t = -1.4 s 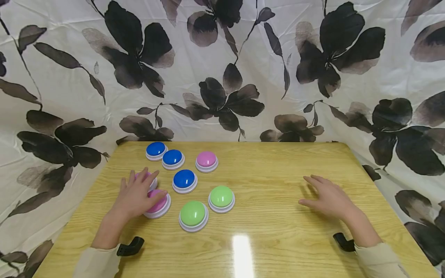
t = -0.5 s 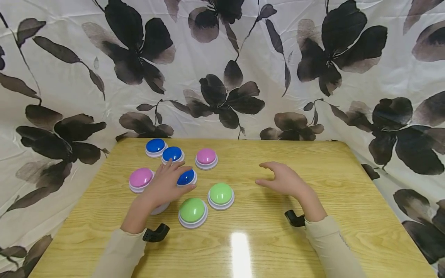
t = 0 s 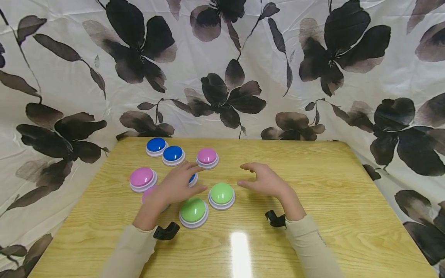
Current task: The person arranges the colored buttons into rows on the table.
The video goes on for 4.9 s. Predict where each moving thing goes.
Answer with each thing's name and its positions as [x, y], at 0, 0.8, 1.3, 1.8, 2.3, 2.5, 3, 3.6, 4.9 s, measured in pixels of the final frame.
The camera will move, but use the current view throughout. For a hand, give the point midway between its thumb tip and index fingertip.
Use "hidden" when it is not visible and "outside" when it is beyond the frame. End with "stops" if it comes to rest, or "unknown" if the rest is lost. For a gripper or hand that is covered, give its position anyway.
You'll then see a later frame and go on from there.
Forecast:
green button with white base: [222, 195] [222, 195] [222, 195] [221, 196] [222, 195] [222, 194] [225, 186] [232, 174] [232, 171]
left hand: [199, 177] [208, 186] [212, 189] [212, 194] [213, 195] [214, 193] [217, 184] [223, 173] [225, 172]
right hand: [233, 174] [223, 188] [222, 194] [221, 195] [220, 194] [221, 193] [224, 185] [229, 174] [230, 171]

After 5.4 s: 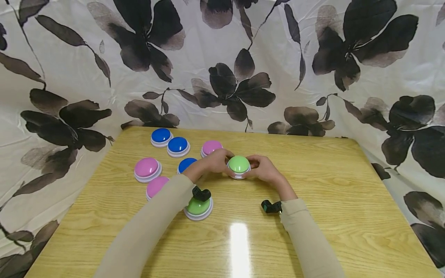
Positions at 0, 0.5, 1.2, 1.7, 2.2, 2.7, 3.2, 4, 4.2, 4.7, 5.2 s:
green button with white base: [199, 205] [199, 205] [199, 205] [199, 205] [199, 205] [199, 205] [198, 204] [202, 206] [203, 204] [216, 194] [235, 183]
left hand: [230, 166] [229, 166] [227, 166] [217, 157] [201, 174] [193, 193] [193, 202] [196, 204] [197, 203] [210, 192] [228, 181]
right hand: [236, 167] [236, 168] [236, 168] [236, 172] [218, 188] [210, 195] [201, 202] [201, 204] [203, 203] [214, 194] [233, 183]

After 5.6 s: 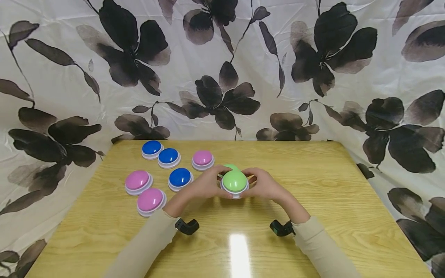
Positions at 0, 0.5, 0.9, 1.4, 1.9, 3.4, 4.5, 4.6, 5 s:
green button with white base: [235, 183] [247, 174] [252, 171] [253, 170] [253, 172] [253, 175] stops
left hand: [227, 183] [239, 175] [245, 171] [245, 170] [244, 171] [244, 174] [228, 160] [221, 160] [192, 164]
right hand: [232, 184] [244, 176] [249, 171] [251, 171] [250, 172] [251, 176] [246, 167] [241, 169] [223, 182]

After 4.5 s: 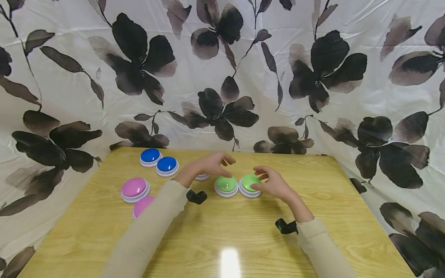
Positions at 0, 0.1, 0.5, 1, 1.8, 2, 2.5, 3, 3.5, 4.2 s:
blue button with white base: [178, 187] [178, 187] [178, 187] [178, 187] [181, 189] [183, 190] [190, 194] [197, 202] [202, 208] [204, 209]
left hand: [227, 169] [221, 169] [192, 172] [173, 180] [175, 187] [177, 188] [184, 192] [191, 200] [196, 206] [198, 207]
right hand: [245, 177] [240, 178] [222, 191] [212, 200] [212, 206] [212, 206] [210, 206] [206, 204] [203, 206] [204, 209]

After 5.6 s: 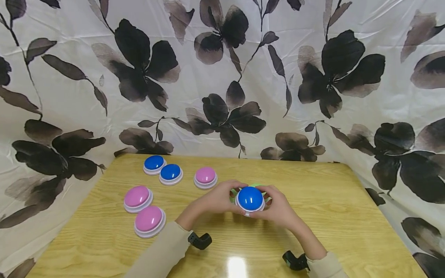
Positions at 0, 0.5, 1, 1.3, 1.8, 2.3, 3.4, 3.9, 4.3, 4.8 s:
blue button with white base: [250, 201] [267, 193] [279, 189] [285, 189] [291, 188] [290, 190] [284, 192] stops
left hand: [242, 198] [258, 191] [270, 188] [275, 187] [280, 187] [279, 187] [273, 190] stops
right hand: [244, 200] [262, 193] [274, 190] [279, 188] [285, 187] [283, 189] [277, 191] stops

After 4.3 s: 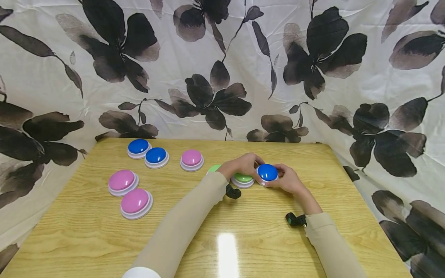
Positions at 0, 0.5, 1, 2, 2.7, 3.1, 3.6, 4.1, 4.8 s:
pink button with white base: [136, 203] [136, 203] [136, 203] [136, 203] [136, 203] [133, 201] [136, 202] [142, 204] [153, 202]
left hand: [258, 172] [257, 172] [251, 163] [180, 174] [148, 191] [137, 196] [134, 199] [138, 202] [148, 201]
right hand: [261, 174] [262, 174] [268, 165] [231, 180] [241, 194] [250, 196] [247, 196] [229, 197] [209, 195]

